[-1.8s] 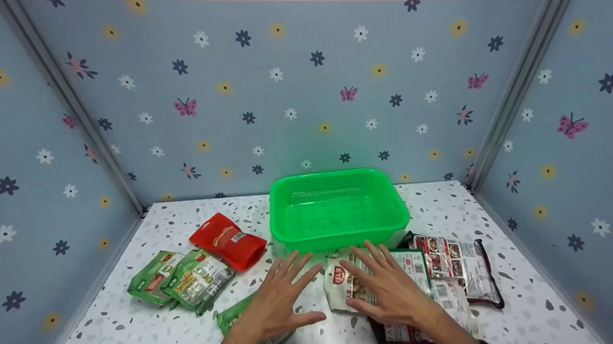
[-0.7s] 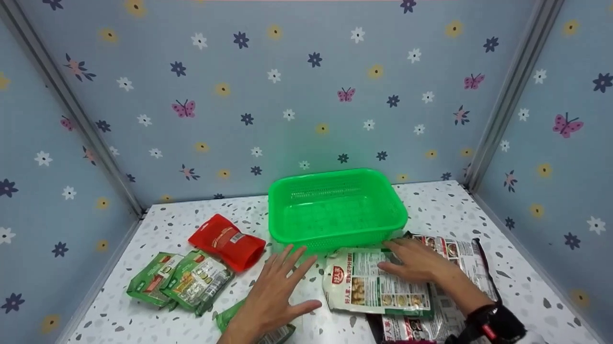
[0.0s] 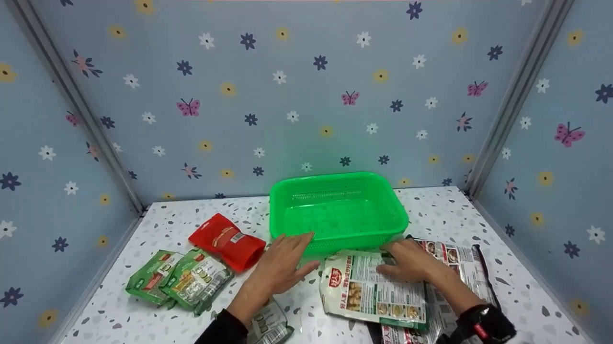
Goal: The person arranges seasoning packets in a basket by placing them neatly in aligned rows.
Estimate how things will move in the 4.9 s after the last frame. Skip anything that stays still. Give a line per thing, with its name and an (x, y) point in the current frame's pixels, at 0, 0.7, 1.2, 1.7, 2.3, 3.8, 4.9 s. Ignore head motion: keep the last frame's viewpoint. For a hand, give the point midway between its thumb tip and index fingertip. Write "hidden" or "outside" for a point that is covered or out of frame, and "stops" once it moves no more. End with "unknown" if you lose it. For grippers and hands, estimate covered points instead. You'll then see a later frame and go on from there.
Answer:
white and green seasoning packet: (374, 289) (372, 293) (376, 298) (378, 307) (354, 262) (360, 213) (350, 221)
green plastic basket: (338, 213) (336, 214) (333, 218) (330, 221) (326, 221) (316, 225) (316, 225)
left hand: (309, 241) (301, 239) (296, 243) (292, 245) (289, 254) (307, 224) (325, 238)
right hand: (370, 256) (367, 262) (381, 270) (383, 277) (383, 243) (383, 216) (377, 222)

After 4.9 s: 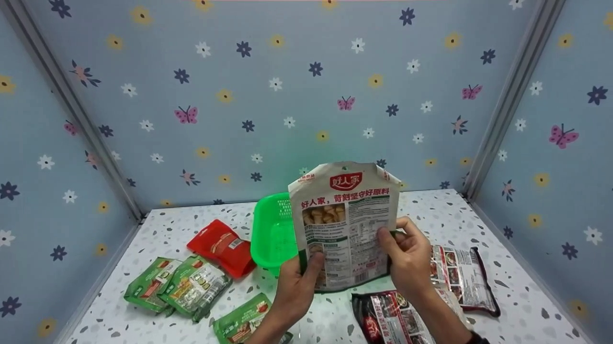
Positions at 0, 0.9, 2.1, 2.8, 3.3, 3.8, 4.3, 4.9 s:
white and green seasoning packet: (346, 226) (330, 219) (350, 228) (349, 231) (352, 228) (383, 213) (400, 204) (406, 200)
left hand: (321, 243) (307, 232) (316, 243) (319, 246) (328, 248) (307, 237) (294, 254) (289, 265)
right hand: (373, 226) (367, 215) (342, 222) (359, 216) (362, 213) (398, 199) (415, 194) (421, 184)

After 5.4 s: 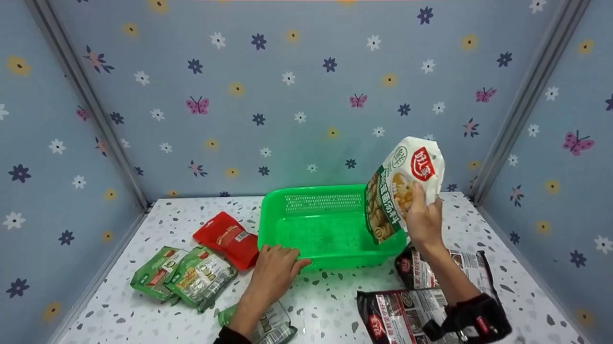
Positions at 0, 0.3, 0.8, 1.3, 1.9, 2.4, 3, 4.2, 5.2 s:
white and green seasoning packet: (401, 190) (386, 194) (380, 203) (382, 203) (382, 204) (384, 203) (384, 204) (392, 202) (392, 202)
right hand: (408, 172) (390, 174) (378, 189) (376, 191) (376, 198) (377, 196) (374, 192) (388, 195) (409, 252)

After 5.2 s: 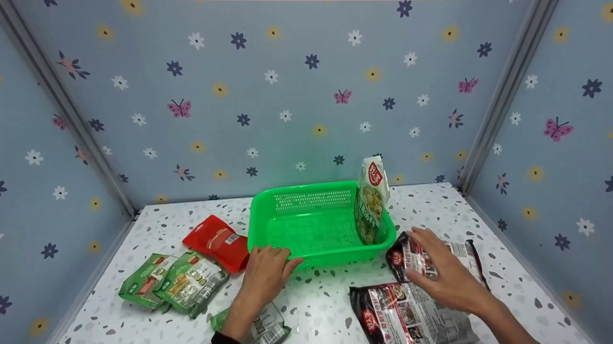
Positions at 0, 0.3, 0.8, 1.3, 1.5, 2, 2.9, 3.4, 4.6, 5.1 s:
dark purple seasoning packet: (409, 313) (409, 313) (409, 313) (409, 315) (410, 313) (417, 310) (371, 248) (359, 222) (339, 227) (338, 227)
left hand: (289, 258) (288, 259) (288, 259) (288, 259) (287, 259) (289, 258) (293, 248) (303, 231) (329, 241) (325, 240)
right hand: (398, 245) (382, 273) (379, 290) (377, 291) (380, 289) (390, 280) (384, 224) (382, 202) (364, 208) (363, 204)

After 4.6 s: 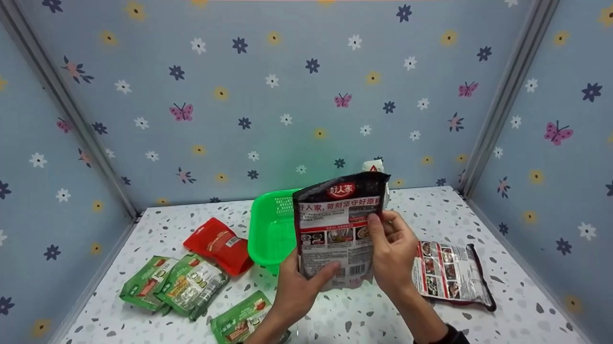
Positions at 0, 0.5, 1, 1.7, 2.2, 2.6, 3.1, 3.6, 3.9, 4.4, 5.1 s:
dark purple seasoning packet: (338, 230) (337, 230) (330, 225) (315, 213) (318, 222) (323, 225) (323, 223) (329, 219) (348, 213) (382, 202) (390, 200)
left hand: (328, 244) (324, 243) (318, 238) (293, 230) (296, 234) (304, 239) (306, 240) (319, 244) (325, 253) (297, 238) (290, 255)
right hand: (363, 211) (362, 207) (363, 205) (335, 212) (319, 221) (335, 216) (343, 216) (354, 212) (371, 204) (404, 192) (409, 190)

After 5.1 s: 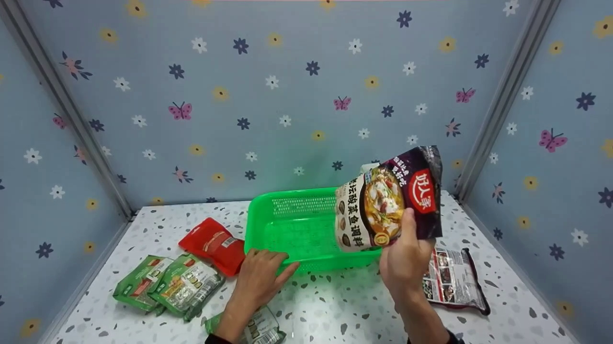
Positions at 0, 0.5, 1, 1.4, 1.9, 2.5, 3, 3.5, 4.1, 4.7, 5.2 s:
dark purple seasoning packet: (388, 203) (387, 197) (364, 192) (353, 198) (349, 206) stops
right hand: (407, 193) (400, 189) (371, 178) (357, 182) (344, 193) (345, 191) (347, 188) (342, 193) (342, 198) (340, 192) (345, 197)

